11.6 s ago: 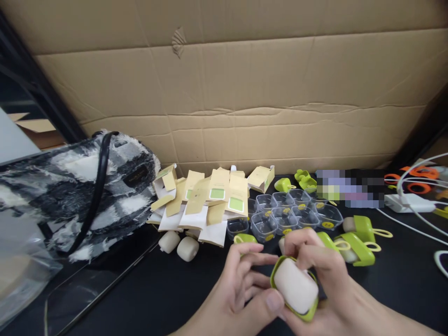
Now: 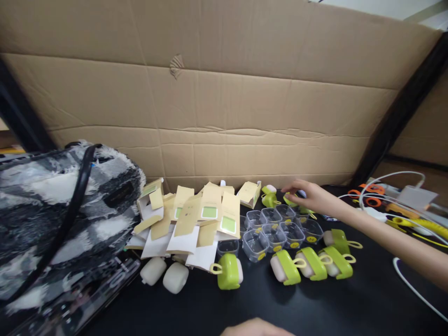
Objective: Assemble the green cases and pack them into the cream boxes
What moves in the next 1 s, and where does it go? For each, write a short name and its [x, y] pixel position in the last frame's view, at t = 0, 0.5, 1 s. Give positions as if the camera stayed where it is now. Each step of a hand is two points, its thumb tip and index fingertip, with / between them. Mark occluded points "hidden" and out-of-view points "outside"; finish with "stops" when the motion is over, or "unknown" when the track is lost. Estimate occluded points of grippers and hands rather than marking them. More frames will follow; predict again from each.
white rounded insert: [176, 277] [193, 274] [215, 269]
right hand: [282, 196]/[281, 194] [165, 297]/[170, 298] [225, 294]/[202, 261]

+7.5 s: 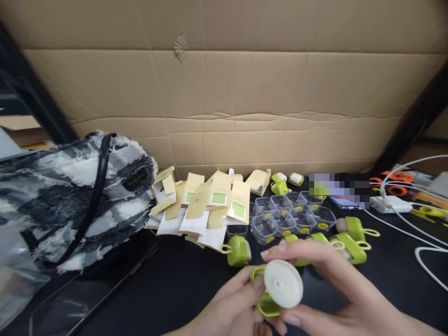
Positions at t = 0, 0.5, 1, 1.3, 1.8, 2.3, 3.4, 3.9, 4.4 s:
white rounded insert: [283, 284] [274, 287] [274, 292] [271, 297] [276, 303] [279, 316] [280, 310] [270, 298] [321, 278]
green open case shell: [266, 292] [261, 292] [259, 294] [259, 298] [258, 297] [259, 303] [270, 303] [268, 294] [322, 279]
left hand: [263, 278]/[279, 275] [252, 274]/[272, 291] [254, 283]/[267, 289] [256, 286]/[267, 296] [261, 301]/[269, 286] [273, 314]/[264, 299] [273, 322]/[274, 298] [291, 324]/[276, 295] outside/[277, 301]
right hand: [281, 303]/[273, 259] [275, 308]/[262, 271] [278, 312]/[258, 279] [275, 314]/[255, 280] [267, 320]/[256, 287] outside/[254, 301] [265, 315]/[262, 308] [284, 317]/[273, 269] [334, 304]/[308, 253]

